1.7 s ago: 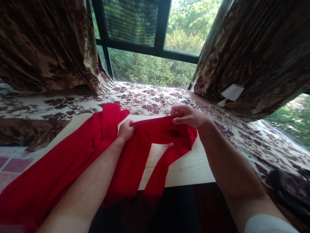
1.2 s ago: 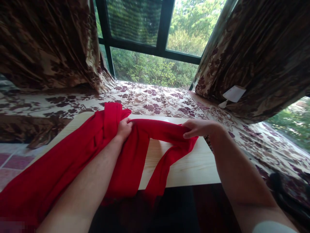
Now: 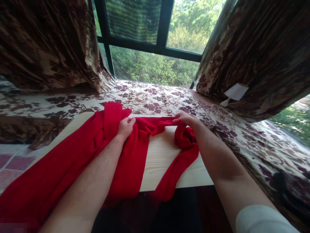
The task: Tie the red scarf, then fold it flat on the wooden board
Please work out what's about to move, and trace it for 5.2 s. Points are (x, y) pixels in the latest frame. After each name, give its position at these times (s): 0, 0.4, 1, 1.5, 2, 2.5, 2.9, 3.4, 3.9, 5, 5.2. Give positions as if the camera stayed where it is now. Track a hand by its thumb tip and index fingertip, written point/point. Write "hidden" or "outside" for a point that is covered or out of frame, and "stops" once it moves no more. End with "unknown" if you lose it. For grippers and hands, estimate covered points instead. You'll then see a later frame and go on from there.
red scarf: (154, 125) (150, 125) (151, 126) (147, 128) (148, 131) (146, 134) (149, 136) (157, 122) (160, 119) (163, 116) (162, 115)
left hand: (135, 118)/(134, 122) (136, 119)/(134, 123) (137, 120)/(135, 124) (137, 121)/(135, 124) (139, 125)/(137, 125) (134, 124)/(135, 122) (147, 131)/(148, 124) (149, 133)/(149, 123) (151, 121)/(151, 121) (160, 128)/(153, 117) (159, 127)/(151, 116)
right hand: (174, 123)/(174, 121) (159, 128)/(154, 122) (166, 128)/(164, 128) (157, 139)/(152, 139) (152, 127)/(152, 130) (143, 129)/(145, 118) (145, 129)/(143, 120) (175, 118)/(176, 119) (178, 119)/(177, 117) (184, 116)/(184, 115) (183, 115)/(184, 114)

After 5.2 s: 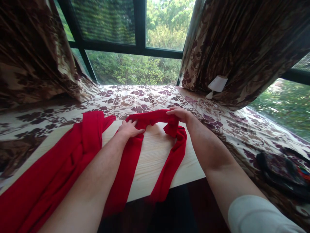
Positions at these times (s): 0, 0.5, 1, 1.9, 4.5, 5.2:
red scarf: (146, 118) (146, 117) (146, 117) (146, 114) (150, 124) (146, 127)
left hand: (145, 130)/(137, 119) (143, 126)/(135, 118) (141, 125)/(138, 121) (146, 124)/(142, 117) (133, 133)/(133, 131) (127, 130)/(128, 136)
right hand: (166, 114)/(167, 113) (164, 111)/(167, 111) (163, 112)/(163, 113) (162, 119)/(162, 117) (183, 99)/(179, 105) (170, 118)/(169, 115)

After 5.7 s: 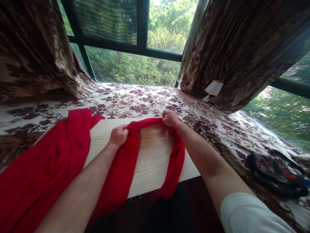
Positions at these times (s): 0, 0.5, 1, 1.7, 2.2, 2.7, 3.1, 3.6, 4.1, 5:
red scarf: (144, 123) (145, 130) (143, 125) (140, 128) (134, 129) (139, 129) stops
left hand: (126, 130)/(130, 131) (128, 133)/(126, 136) (128, 129)/(130, 128) (121, 143)/(123, 141) (121, 141)/(116, 146) (132, 131)/(129, 141) (134, 135)/(135, 140) (124, 128)/(123, 123) (126, 128)/(123, 127) (125, 125)/(123, 127)
right hand: (165, 119)/(163, 119) (159, 125)/(158, 122) (161, 118)/(158, 115) (169, 131)/(165, 128) (156, 130)/(157, 128) (162, 130)/(166, 131) (160, 124)/(159, 122) (162, 125)/(164, 128) (162, 125)/(162, 124) (160, 119)/(160, 122)

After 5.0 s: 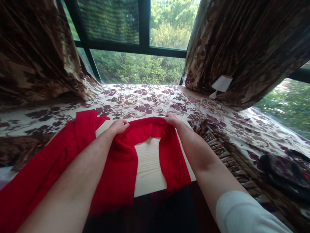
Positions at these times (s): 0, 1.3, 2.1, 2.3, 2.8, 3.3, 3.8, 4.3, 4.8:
red scarf: (144, 129) (136, 126) (123, 141) (124, 142) (123, 141) (126, 139) (126, 137) (128, 133) (132, 134)
left hand: (129, 125)/(127, 127) (120, 125)/(121, 125) (117, 128)/(118, 120) (116, 128)/(118, 123) (115, 129)/(115, 124) (115, 130)/(117, 121) (118, 130)/(119, 121) (117, 129)/(119, 117) (119, 127)/(118, 121)
right hand: (163, 118)/(164, 121) (131, 137)/(133, 137) (129, 145)/(126, 130) (128, 142)/(127, 131) (126, 148)/(122, 130) (131, 141)/(132, 124) (130, 138)/(131, 124) (135, 131)/(133, 118) (138, 126)/(135, 119)

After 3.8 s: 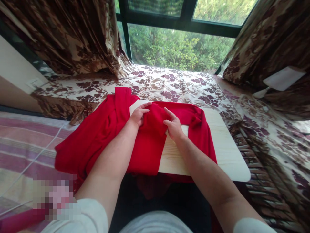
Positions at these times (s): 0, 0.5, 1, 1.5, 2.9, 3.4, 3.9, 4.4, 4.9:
red scarf: (157, 120) (160, 115) (160, 118) (160, 119) (160, 127) (163, 131) (166, 129) (170, 129) (172, 123)
left hand: (150, 111)/(152, 103) (151, 109)/(153, 99) (150, 109)/(149, 103) (149, 109)/(150, 106) (162, 117)/(160, 107) (164, 117)/(160, 107) (165, 117)/(159, 107) (171, 120)/(167, 109) unknown
right hand: (162, 121)/(164, 108) (167, 115)/(167, 102) (168, 112)/(165, 104) (166, 114)/(166, 105) (161, 121)/(162, 111) (162, 164)/(164, 156) (176, 168)/(177, 169) (192, 152)/(192, 150) (211, 142)/(212, 147)

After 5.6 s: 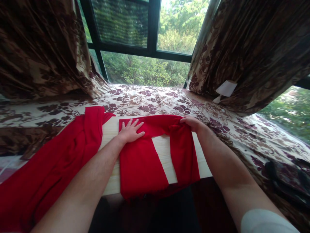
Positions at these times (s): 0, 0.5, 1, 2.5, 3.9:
red scarf: (152, 128) (152, 128) (152, 128) (148, 130) (147, 132)
right hand: (178, 123)/(178, 123) (176, 120)/(178, 116) (167, 119)/(169, 119) (175, 134)/(173, 135) (164, 132)/(163, 125)

